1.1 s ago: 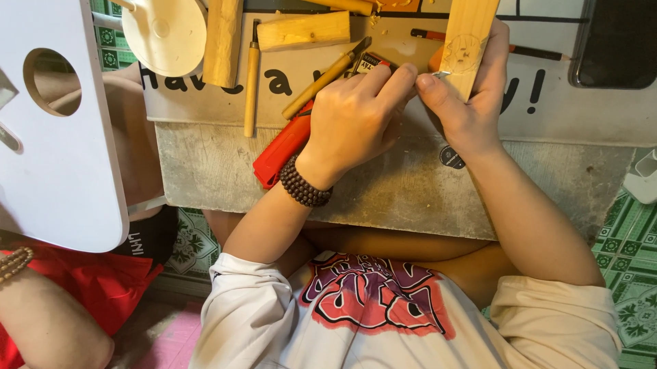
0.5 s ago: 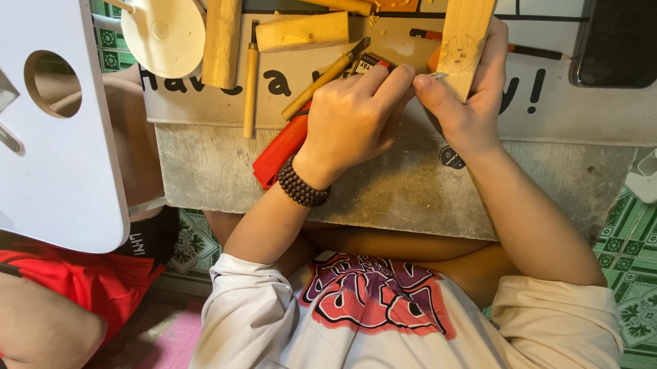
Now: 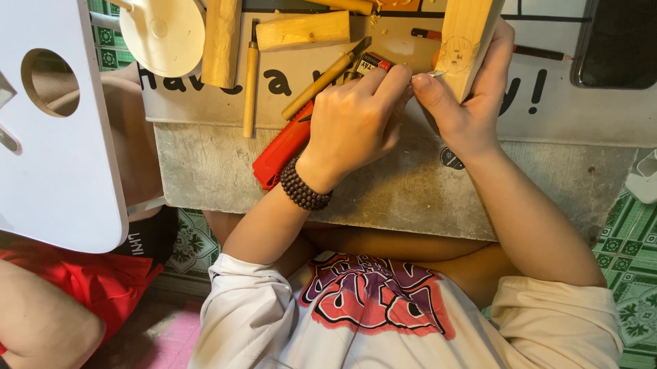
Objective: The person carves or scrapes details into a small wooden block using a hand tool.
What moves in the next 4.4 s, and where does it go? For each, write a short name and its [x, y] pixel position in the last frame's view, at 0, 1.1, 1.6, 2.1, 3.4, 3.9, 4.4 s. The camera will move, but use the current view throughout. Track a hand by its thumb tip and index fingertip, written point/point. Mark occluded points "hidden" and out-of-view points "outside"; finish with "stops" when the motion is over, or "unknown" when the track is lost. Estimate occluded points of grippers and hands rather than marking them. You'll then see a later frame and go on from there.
metal craft knife: [431, 75] [435, 74] [435, 72] [437, 73] [436, 74] [409, 68] [412, 70]
left hand: [390, 98]/[400, 80] [394, 94]/[408, 66] [396, 90]/[405, 69] [395, 103]/[409, 70] [396, 94]/[410, 66] [404, 79]/[402, 74] [406, 79]/[404, 74]
right hand: [421, 75]/[474, 16] [420, 76]/[456, 26] [423, 72]/[451, 34] [421, 79]/[453, 32] [424, 80]/[447, 33] [442, 76]/[453, 21] [442, 78]/[458, 23]

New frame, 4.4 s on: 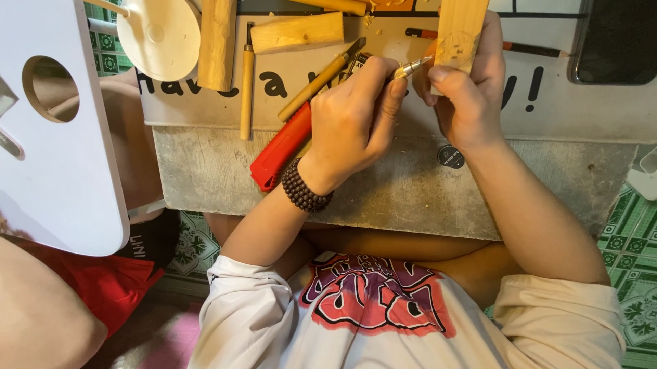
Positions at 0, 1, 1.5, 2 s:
metal craft knife: [407, 70] [415, 81] stops
left hand: [401, 79]/[399, 74] [406, 86]/[396, 85] [401, 88]/[399, 72] [381, 98]/[399, 65]
right hand: [439, 76]/[454, 20] [429, 93]/[455, 8] [424, 90]/[448, 23] [418, 89]/[451, 13]

